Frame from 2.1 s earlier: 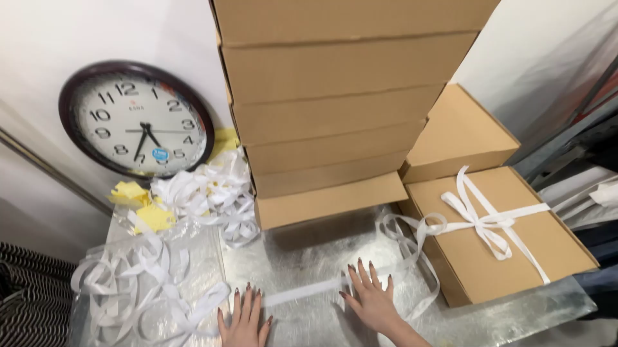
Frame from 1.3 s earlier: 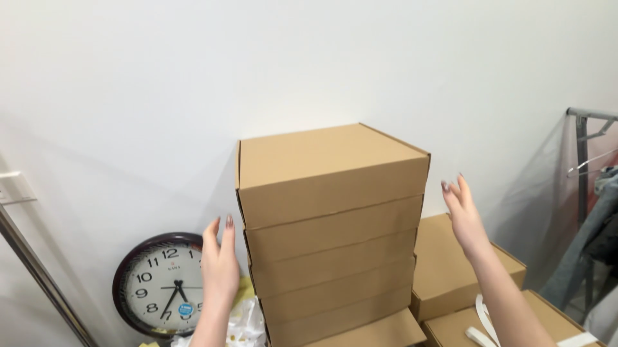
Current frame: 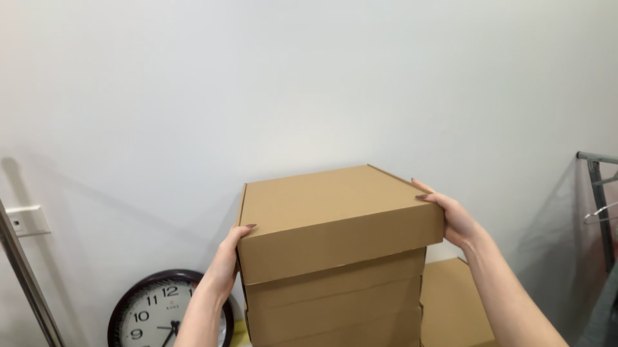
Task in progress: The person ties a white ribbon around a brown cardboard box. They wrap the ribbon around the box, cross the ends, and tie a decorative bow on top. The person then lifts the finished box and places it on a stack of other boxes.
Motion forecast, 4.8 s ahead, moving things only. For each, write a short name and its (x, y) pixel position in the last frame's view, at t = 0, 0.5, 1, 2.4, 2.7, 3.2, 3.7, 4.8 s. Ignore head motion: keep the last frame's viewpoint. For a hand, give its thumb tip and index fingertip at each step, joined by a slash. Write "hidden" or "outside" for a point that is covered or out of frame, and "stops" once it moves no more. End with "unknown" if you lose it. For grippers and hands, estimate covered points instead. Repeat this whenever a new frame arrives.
brown cardboard box: (338, 220) (352, 249) outside outside outside outside stops
left hand: (248, 227)/(259, 231) (229, 326)/(230, 266) outside outside outside outside outside outside
right hand: (424, 195)/(410, 181) (493, 250)/(457, 208) outside outside outside outside outside outside

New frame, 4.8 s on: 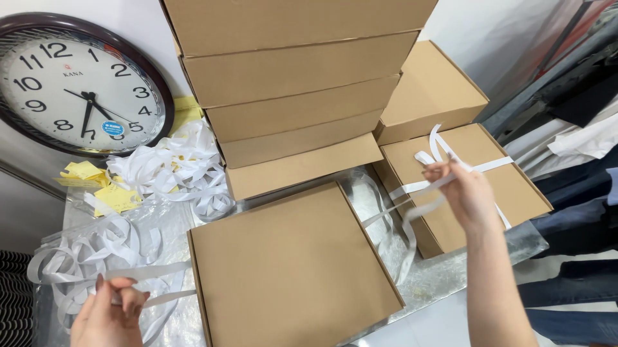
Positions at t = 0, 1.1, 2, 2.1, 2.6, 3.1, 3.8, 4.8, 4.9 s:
long white ribbon: (396, 205) (254, 191) (228, 270) (238, 289) (298, 266) (302, 256) (297, 271) (278, 284) (279, 282)
left hand: (106, 281)/(131, 284) (39, 257)/(115, 239) (244, 200)/(255, 197) (232, 182)/(240, 181) (209, 238)/(215, 239) (222, 273)/(220, 281) (210, 276)/(202, 287) (216, 311)/(204, 326) (221, 315)/(209, 332)
right hand: (445, 162)/(443, 180) (68, 39)/(99, 107) (227, 288)/(229, 299) (269, 256)/(289, 277) (433, 209)/(444, 242) (476, 196)/(472, 234) (498, 240)/(485, 264) (513, 231)/(485, 238) (496, 209)/(490, 205)

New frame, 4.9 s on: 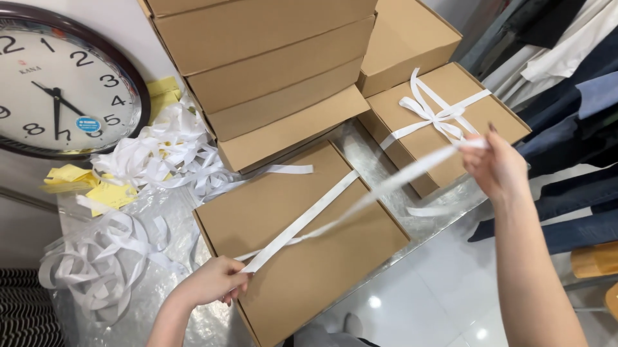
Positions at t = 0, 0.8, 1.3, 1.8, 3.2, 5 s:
long white ribbon: (299, 231) (316, 212) (308, 223) (302, 224) (296, 240) (278, 222)
left hand: (248, 276)/(240, 292) (292, 244)/(281, 236) (293, 245)/(292, 243) (294, 239)/(289, 245) (267, 254)/(263, 255) (218, 163)/(215, 169)
right hand: (486, 132)/(480, 130) (388, 50)/(368, 68) (294, 80)/(274, 85) (316, 216)/(330, 231) (316, 238)/(333, 249) unknown

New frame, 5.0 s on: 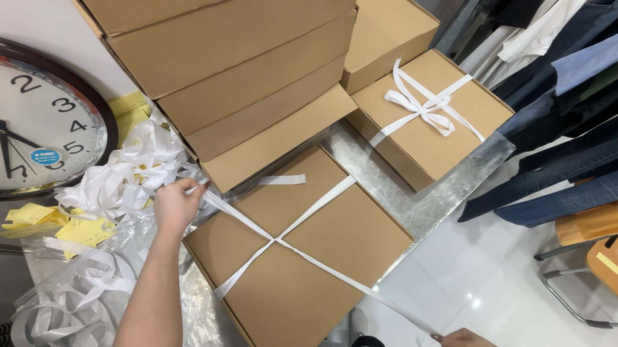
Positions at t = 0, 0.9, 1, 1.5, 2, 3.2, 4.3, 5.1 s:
brown cardboard box: (295, 246) (295, 246) (295, 246) (295, 246) (302, 245) (327, 252) (335, 241) (348, 234)
long white ribbon: (276, 240) (287, 239) (284, 239) (284, 239) (284, 239) (307, 252) (302, 244) (295, 215)
left hand: (204, 186)/(201, 193) (167, 160)/(158, 152) (169, 169)/(162, 162) (208, 270)/(177, 260) (222, 293)/(194, 286) (254, 324)/(252, 307) (276, 336)/(250, 320) (275, 335)/(237, 303)

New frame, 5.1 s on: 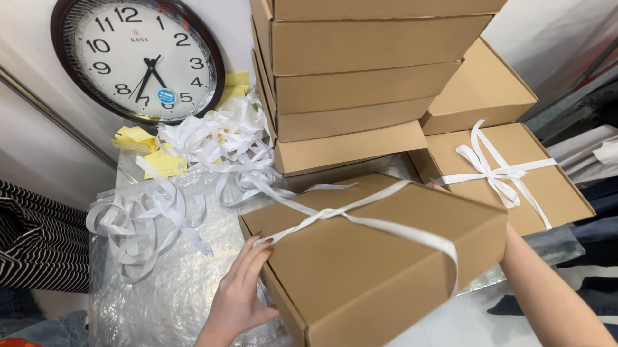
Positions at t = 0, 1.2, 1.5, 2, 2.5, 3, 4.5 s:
brown cardboard box: (372, 255) (353, 169) (358, 150) (343, 143) (311, 151) (308, 189) (369, 266)
long white ribbon: (333, 213) (422, 189) (414, 194) (391, 202) (381, 197) (381, 199) (422, 275)
left hand: (285, 297)/(270, 250) (281, 267)/(233, 220) (275, 270)/(241, 235) (262, 271)/(234, 231) (239, 271)/(215, 234) (239, 277)/(219, 248) (282, 285)/(287, 282)
right hand: (440, 214)/(432, 205) (357, 250)/(352, 227) (334, 251)/(333, 222) (329, 253)/(328, 249) (380, 255)/(368, 277) (448, 297)/(472, 333) outside

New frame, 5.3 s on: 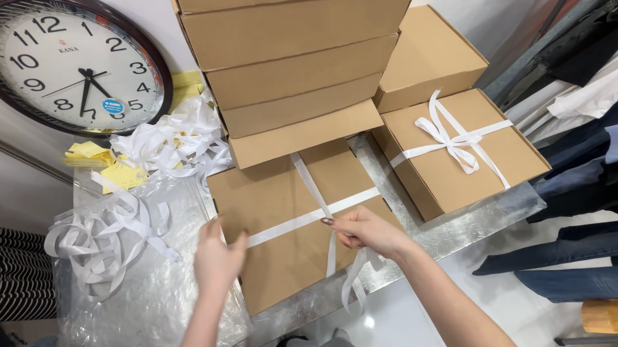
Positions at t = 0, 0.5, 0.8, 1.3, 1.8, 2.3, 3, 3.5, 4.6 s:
long white ribbon: (328, 214) (332, 215) (351, 196) (397, 180) (407, 169) (398, 170) (356, 195) (343, 179) (301, 106)
left hand: (245, 233)/(224, 219) (323, 216)/(322, 224) (322, 191)/(320, 212) (304, 144)/(314, 177) (298, 118)/(317, 148) (312, 131)/(329, 163) (321, 195)/(334, 203) (290, 141)/(316, 175) (286, 118)/(313, 125)
right hand: (326, 220)/(348, 244) (342, 227)/(359, 244) (391, 200)/(399, 213) (451, 128)/(470, 153) (463, 103)/(457, 118) (436, 98)/(420, 116) (400, 69)/(349, 75) (371, 82)/(326, 85) outside

